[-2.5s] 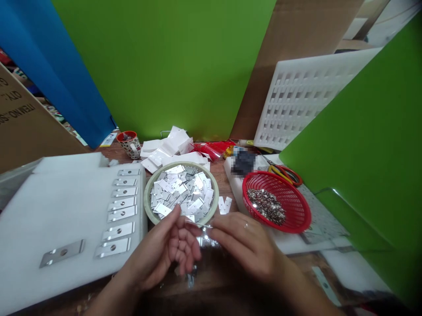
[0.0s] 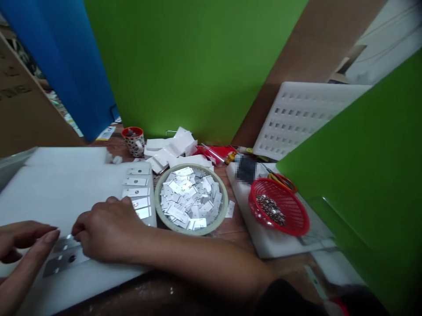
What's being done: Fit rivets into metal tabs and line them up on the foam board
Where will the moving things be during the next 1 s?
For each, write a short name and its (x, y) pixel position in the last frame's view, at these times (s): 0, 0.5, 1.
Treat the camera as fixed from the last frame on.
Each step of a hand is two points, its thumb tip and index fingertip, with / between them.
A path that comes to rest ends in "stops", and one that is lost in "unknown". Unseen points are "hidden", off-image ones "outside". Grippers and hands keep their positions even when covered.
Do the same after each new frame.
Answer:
flat silver metal tab: (67, 243) (82, 238) (82, 238)
right hand: (75, 238)/(70, 240) (223, 196)/(218, 197) (247, 182)/(242, 189)

